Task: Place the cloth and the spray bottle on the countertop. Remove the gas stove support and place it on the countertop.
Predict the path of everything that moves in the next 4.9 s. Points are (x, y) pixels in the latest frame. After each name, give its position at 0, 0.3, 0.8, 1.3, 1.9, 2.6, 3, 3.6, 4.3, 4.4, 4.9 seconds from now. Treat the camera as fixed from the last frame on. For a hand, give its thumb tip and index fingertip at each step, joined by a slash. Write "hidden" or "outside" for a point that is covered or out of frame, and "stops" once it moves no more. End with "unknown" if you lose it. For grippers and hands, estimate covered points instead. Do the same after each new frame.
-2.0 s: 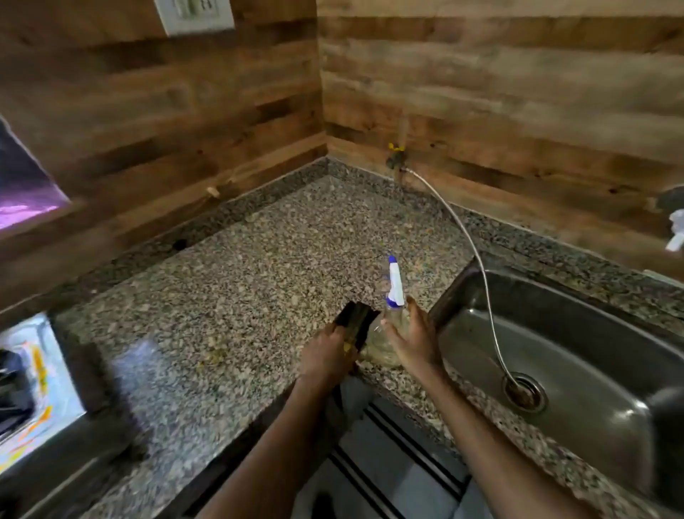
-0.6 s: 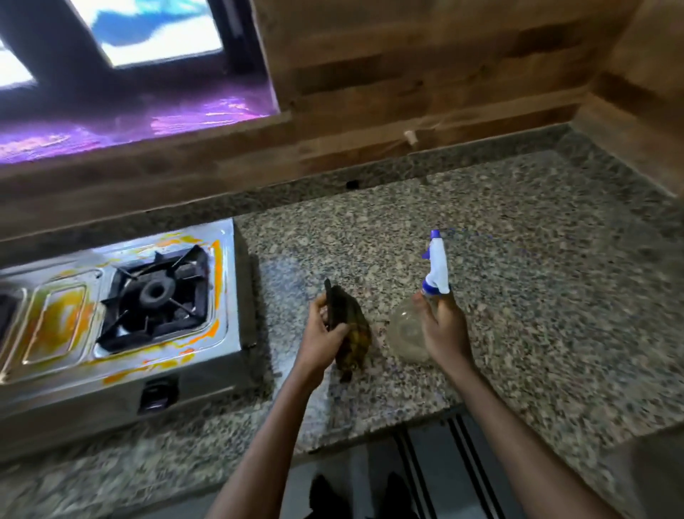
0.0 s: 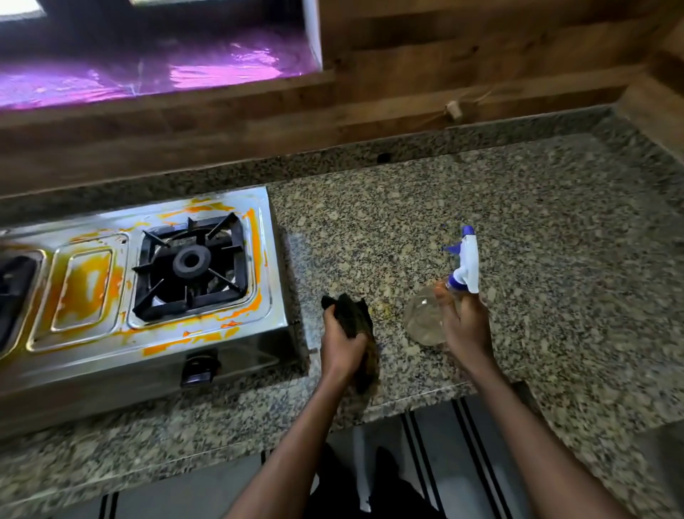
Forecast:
dark plaid cloth: (356, 326) (388, 319) (376, 336) (372, 330) stops
clear spray bottle with white and blue nozzle: (440, 300) (447, 296) (451, 294) (453, 306) (453, 306) (453, 306) (453, 306) hidden hidden hidden hidden
black square stove pan support: (191, 268) (191, 268) (191, 268) (191, 268) (183, 268) (170, 256) (164, 251) (65, 269) outside outside outside
left hand: (362, 334)/(337, 304) (386, 323)/(362, 296) (365, 359)/(363, 343) (303, 319)/(307, 310) (152, 298)/(145, 296) (134, 274)/(132, 282) (115, 267)/(124, 270) outside outside outside outside
right hand: (440, 290)/(445, 287) (454, 287)/(459, 282) (455, 306)/(481, 291) (355, 300)/(351, 291) (219, 281)/(231, 273) (226, 251)/(237, 243) (222, 257)/(212, 251) (135, 268)/(117, 266) (68, 296)/(51, 293) (68, 294)/(49, 292) (68, 282)/(42, 278)

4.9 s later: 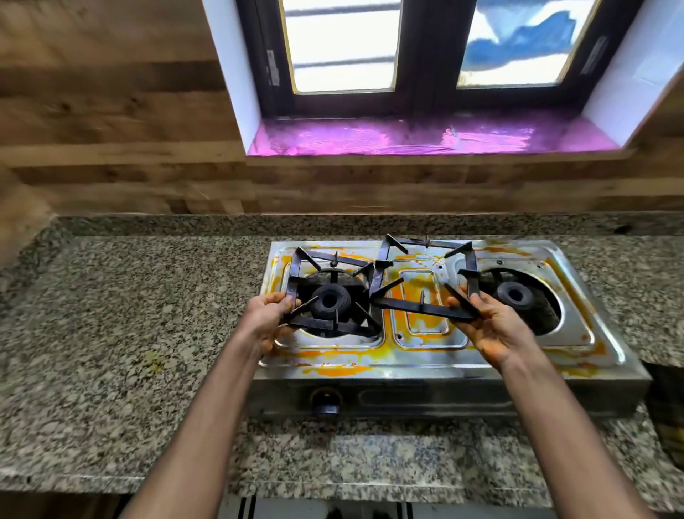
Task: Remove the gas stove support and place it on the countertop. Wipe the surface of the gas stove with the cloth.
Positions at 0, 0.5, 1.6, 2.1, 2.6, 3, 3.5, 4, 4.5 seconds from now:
black square stove pan support: (425, 278) (425, 250) (189, 319) (207, 350) (209, 353) (190, 352) stops
black square stove pan support: (332, 291) (314, 272) (91, 359) (124, 369) (116, 370) (106, 371) stops
left hand: (291, 300)/(293, 297) (265, 292)/(274, 290) (22, 391)/(30, 387) (58, 395)/(67, 389) (53, 393)/(54, 383) (92, 351)/(96, 342) (305, 285)/(306, 284) outside outside
right hand: (467, 296)/(457, 288) (471, 270)/(462, 264) (217, 324)/(207, 317) (227, 360)/(233, 351) (220, 367)/(238, 345) (194, 363)/(193, 346) (365, 317)/(359, 302) outside outside

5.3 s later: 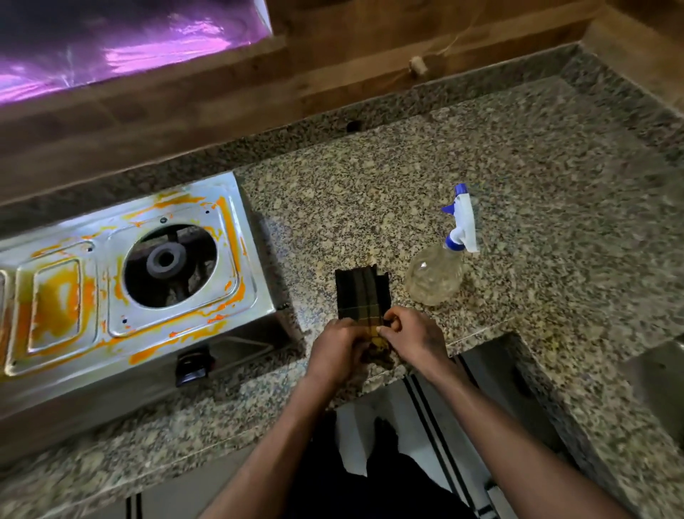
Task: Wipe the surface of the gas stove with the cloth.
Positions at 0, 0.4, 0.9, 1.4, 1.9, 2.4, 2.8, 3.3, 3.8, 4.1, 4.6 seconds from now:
dark plaid cloth: (364, 308) (365, 306) (371, 309) (361, 292) (255, 270) (65, 343) (57, 343) (34, 334) (35, 342) (78, 299) (73, 254)
left hand: (365, 344)/(370, 340) (370, 335)/(362, 322) (364, 316)/(365, 314) (377, 314)/(345, 282) (243, 311)/(229, 283) (44, 371)/(38, 348) outside/(11, 344) (24, 363)/(8, 356) outside/(10, 376) outside outside/(1, 351)
right hand: (379, 325)/(386, 316) (376, 323)/(378, 322) (391, 288)/(379, 298) (367, 267)/(356, 265) (247, 227)/(227, 227) (12, 309)/outside (43, 320)/(14, 305) (30, 324)/(19, 297) (44, 324)/(41, 302) (14, 351)/(51, 295) (25, 303)/(48, 263)

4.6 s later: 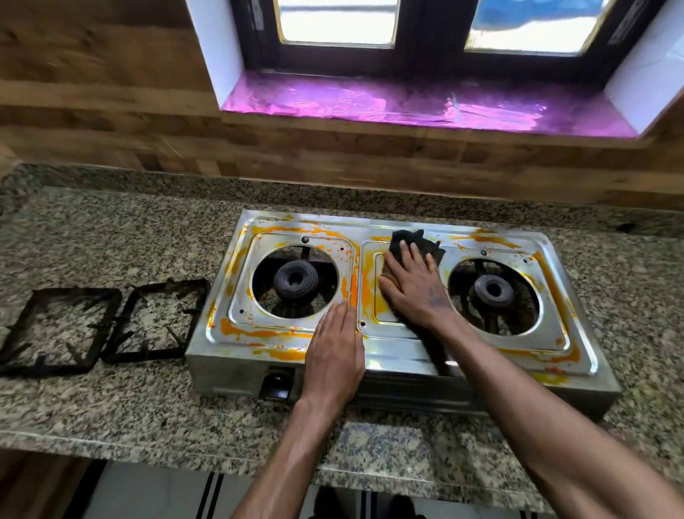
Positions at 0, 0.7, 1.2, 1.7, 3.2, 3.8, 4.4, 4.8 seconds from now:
dark plaid cloth: (415, 253) (395, 266) (392, 292) (455, 241) (572, 322) (480, 341) (496, 347) (455, 317)
left hand: (357, 332)/(353, 309) (366, 321)/(360, 298) (365, 319)/(359, 295) (381, 316)/(367, 294) (415, 319)/(403, 290) (415, 319)/(403, 290) (413, 318)/(403, 290) (389, 325)/(385, 301)
right hand: (380, 279)/(387, 251) (380, 305)/(372, 272) (389, 299)/(381, 267) (433, 249)/(449, 226) (554, 343)/(562, 316) (463, 381)/(463, 339) (483, 381)/(477, 342) (443, 349)/(441, 317)

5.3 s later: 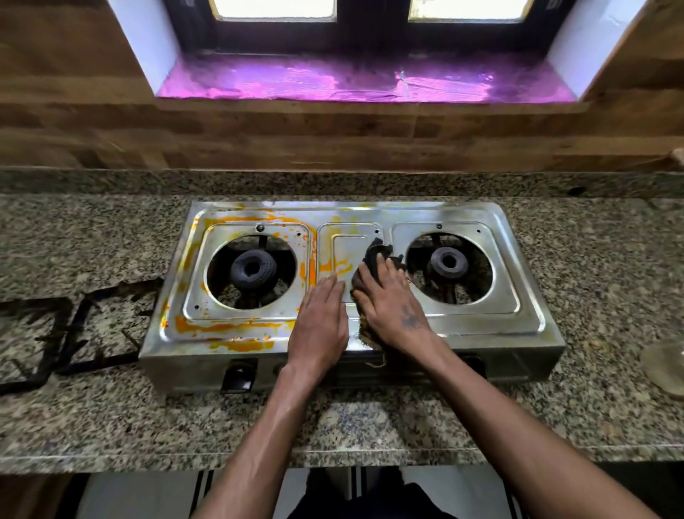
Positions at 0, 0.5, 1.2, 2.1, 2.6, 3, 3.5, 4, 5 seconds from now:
dark plaid cloth: (377, 265) (328, 276) (281, 308) (164, 301) (187, 250) (210, 206) (302, 210) (294, 216) (335, 252)
left hand: (340, 304)/(341, 281) (290, 293)/(291, 272) (306, 338)/(292, 310) (194, 304)/(163, 288) (198, 266)/(192, 242) (222, 219)/(218, 198) (311, 225)/(312, 204) (310, 237)/(302, 213) (339, 280)/(346, 251)
right hand: (357, 291)/(362, 261) (317, 294)/(319, 267) (344, 306)/(342, 284) (335, 301)/(334, 273) (328, 287)/(329, 262) (325, 284)/(328, 258) (342, 280)/(352, 255) (359, 280)/(362, 261) (382, 280)/(385, 259)

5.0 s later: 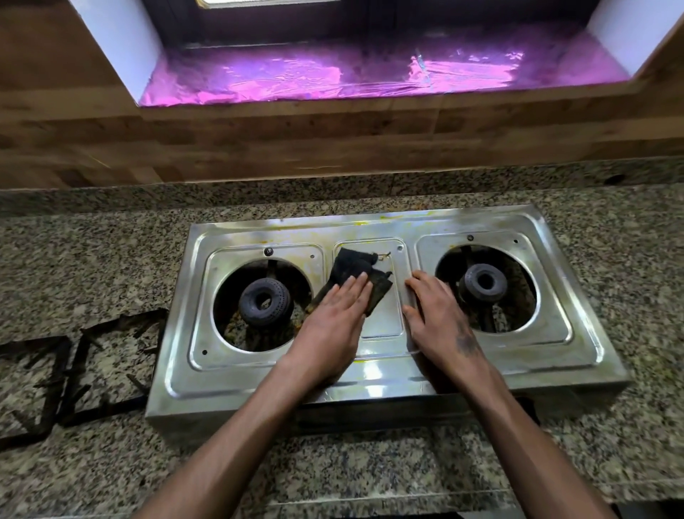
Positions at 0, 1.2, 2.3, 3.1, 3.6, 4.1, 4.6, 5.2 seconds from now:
dark plaid cloth: (355, 278) (375, 286) (391, 340) (408, 332) (493, 356) (461, 338) (373, 348) (243, 381)
left hand: (361, 311)/(367, 276) (396, 319)/(391, 282) (339, 351)/(342, 328) (369, 349)/(361, 316) (406, 349)/(396, 314) (387, 350)/(378, 318) (307, 369)/(302, 336) (198, 386)/(177, 356)
right hand: (409, 307)/(411, 281) (426, 318)/(426, 291) (383, 377)/(387, 325) (398, 377)/(394, 331) (469, 390)/(480, 339) (428, 377)/(440, 331) (369, 396)/(363, 347) (251, 437)/(238, 388)

